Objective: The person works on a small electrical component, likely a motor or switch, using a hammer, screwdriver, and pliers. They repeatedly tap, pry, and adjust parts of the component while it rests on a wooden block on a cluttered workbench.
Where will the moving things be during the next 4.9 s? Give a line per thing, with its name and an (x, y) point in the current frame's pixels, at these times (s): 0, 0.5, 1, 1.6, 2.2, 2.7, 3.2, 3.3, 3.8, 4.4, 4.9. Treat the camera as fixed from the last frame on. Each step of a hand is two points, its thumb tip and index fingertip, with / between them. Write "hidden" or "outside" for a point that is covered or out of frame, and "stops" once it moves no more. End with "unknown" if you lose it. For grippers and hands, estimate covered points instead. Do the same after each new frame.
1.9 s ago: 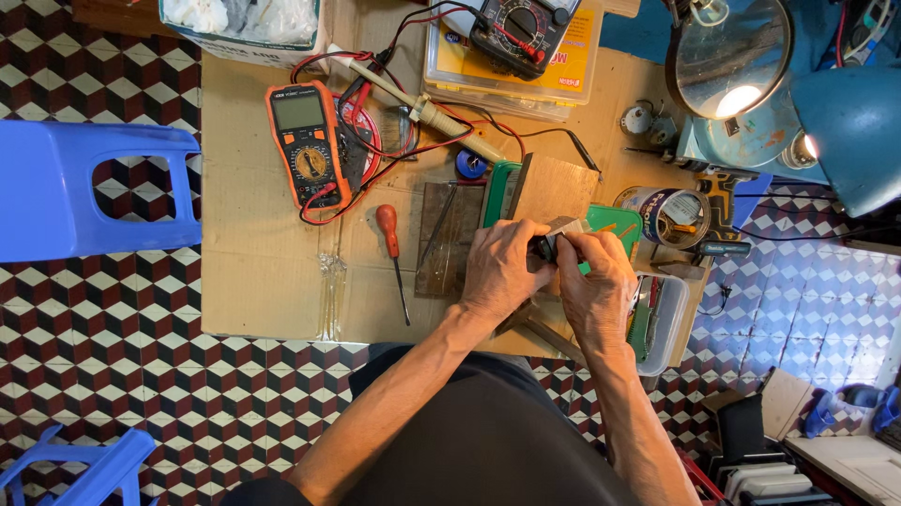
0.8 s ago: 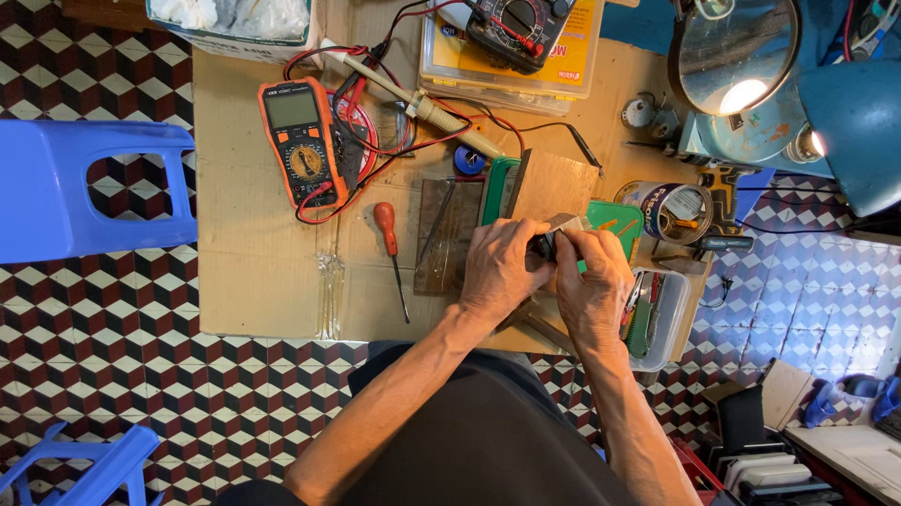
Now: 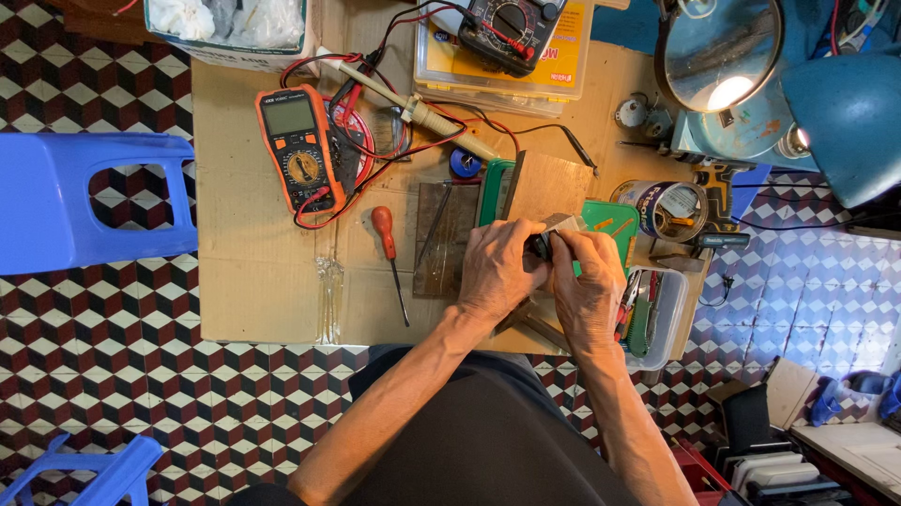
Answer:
small transformer with laminated core: (549, 239) (548, 238) (560, 241) (561, 249) (553, 243) (548, 245) (572, 261) stops
orange-handled knife: hidden hidden (590, 316) (590, 327) (511, 310) (464, 256) (457, 287) (456, 285) (487, 271) stops
wooden-handled hammer: (549, 335) (549, 335) (549, 335) (545, 339) (553, 430) (583, 433) (668, 310) (673, 300) (649, 291) stops
left hand: (547, 268)/(538, 231) (549, 261)/(537, 232) (550, 268)/(540, 230) (554, 280)/(547, 237) (522, 253)/(548, 221) (519, 230)/(573, 224) (561, 261)/(557, 232) (557, 259)/(552, 237) (553, 258)/(550, 252) (558, 248)/(553, 247) (557, 247)/(550, 245)
right hand: (556, 243)/(562, 233) (553, 250)/(567, 232) (668, 301)/(667, 288) (534, 350)/(542, 333) (532, 428)/(544, 426) (554, 428)/(556, 421) (634, 309)/(642, 283) (641, 299)/(649, 271) (618, 285)/(612, 272) (612, 287)/(605, 281) (613, 291)/(604, 278)

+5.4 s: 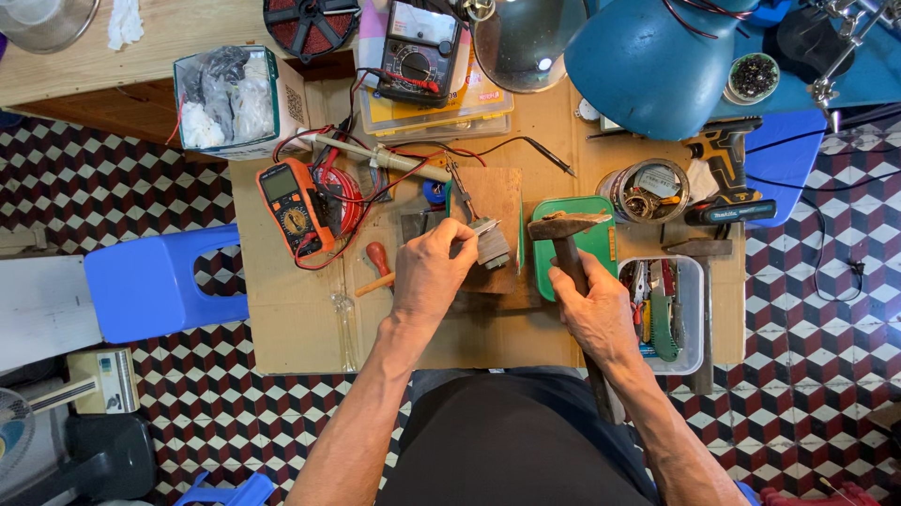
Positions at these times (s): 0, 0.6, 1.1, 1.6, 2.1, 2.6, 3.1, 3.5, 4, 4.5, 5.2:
wooden-handled hammer: (572, 266) (569, 265) (564, 260) (543, 246) (548, 246) (551, 248) (533, 249) (540, 281) (521, 287) stops
right hand: (553, 272)/(554, 261) (552, 271)/(553, 261) (549, 261)/(557, 240) (528, 248)/(533, 231) (538, 250)/(540, 230) (540, 253)/(542, 232) (527, 261)/(532, 227) (529, 289)/(535, 258) (518, 301)/(522, 264) stops

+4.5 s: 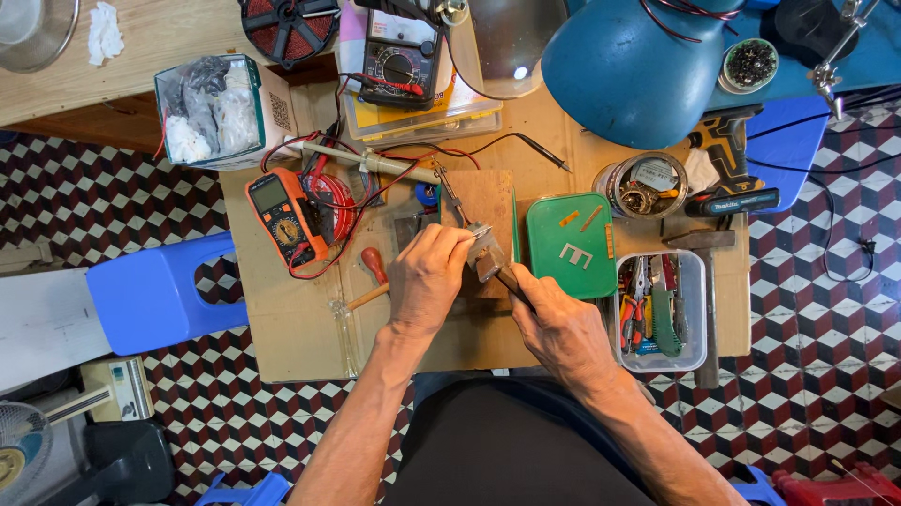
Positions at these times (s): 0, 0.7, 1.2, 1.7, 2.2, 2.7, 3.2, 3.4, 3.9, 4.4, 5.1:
wooden-handled hammer: (517, 288) (516, 288) (514, 287) (514, 289) (513, 288) (512, 286) (544, 261) (542, 253) (533, 253) (536, 254) (556, 301)
right hand: (514, 302)/(515, 263) (514, 303)/(515, 262) (513, 303)/(514, 262) (514, 302)/(515, 261) (513, 303)/(514, 262) (513, 300)/(514, 260) (534, 269)/(534, 240) (533, 260)/(538, 227) (523, 256)/(524, 228) (528, 260)/(530, 230) (544, 310)/(546, 282)

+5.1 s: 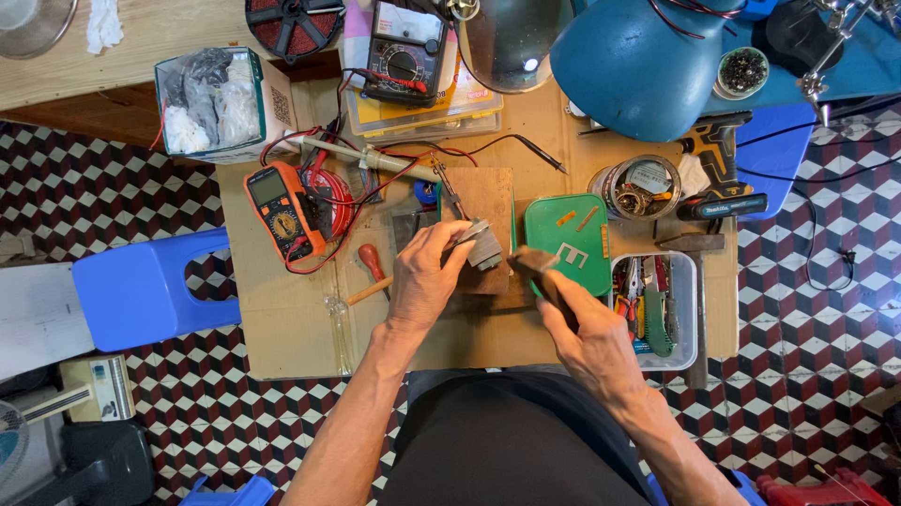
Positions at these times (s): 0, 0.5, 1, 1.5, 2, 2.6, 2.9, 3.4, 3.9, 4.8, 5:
orange-handled knife: (398, 277) (418, 273) (482, 326) (485, 307) (499, 296) (502, 290) (503, 292) (501, 292) (457, 259) (480, 237) (483, 237)
wooden-handled hammer: (556, 295) (546, 359) (543, 340) (539, 333) stops
left hand: (469, 243)/(463, 228) (433, 270)/(431, 259) (480, 303)/(475, 291) (469, 264)/(459, 220) (476, 260)/(464, 221) (484, 254)/(466, 217) stops
right hand: (544, 304)/(547, 277) (526, 360)/(521, 346) (520, 342)/(515, 318) (477, 314)/(493, 278) (496, 311)/(502, 280) (503, 303)/(503, 276) (498, 300)/(502, 279) (490, 303)/(505, 276) (459, 253)/(478, 243) (495, 226)/(512, 224) (499, 225)/(513, 224)

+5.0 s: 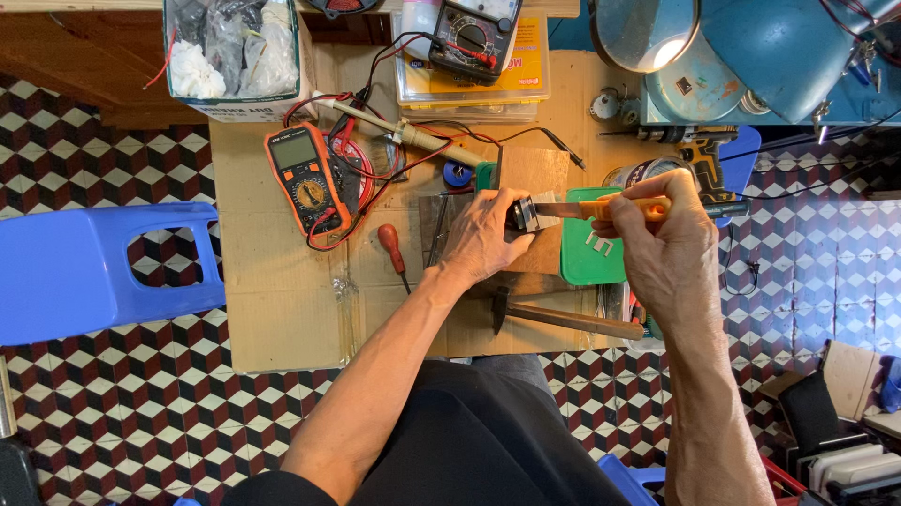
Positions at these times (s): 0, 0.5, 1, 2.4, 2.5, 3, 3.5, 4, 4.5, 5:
orange-handled knife: (594, 209) (597, 213) (592, 209) (594, 213) (590, 212) (581, 185) (575, 166) (576, 172) (593, 178) (596, 175)
left hand: (527, 238)/(522, 196) (519, 202)/(525, 195) (534, 194)/(524, 200) (521, 210)/(523, 200) (530, 234)/(523, 199) (547, 233)/(526, 200) (543, 235)/(523, 201) (544, 236)/(523, 200) (543, 235)/(524, 201) (524, 195)/(525, 197)
right hand: (620, 198)/(628, 199) (621, 199)/(631, 202) (616, 197)/(625, 199) (608, 198)/(618, 195) (598, 204)/(613, 198) (565, 177)/(566, 179) (557, 158)/(561, 167) (545, 178)/(548, 180) (561, 178)/(550, 189) (561, 178)/(544, 192)

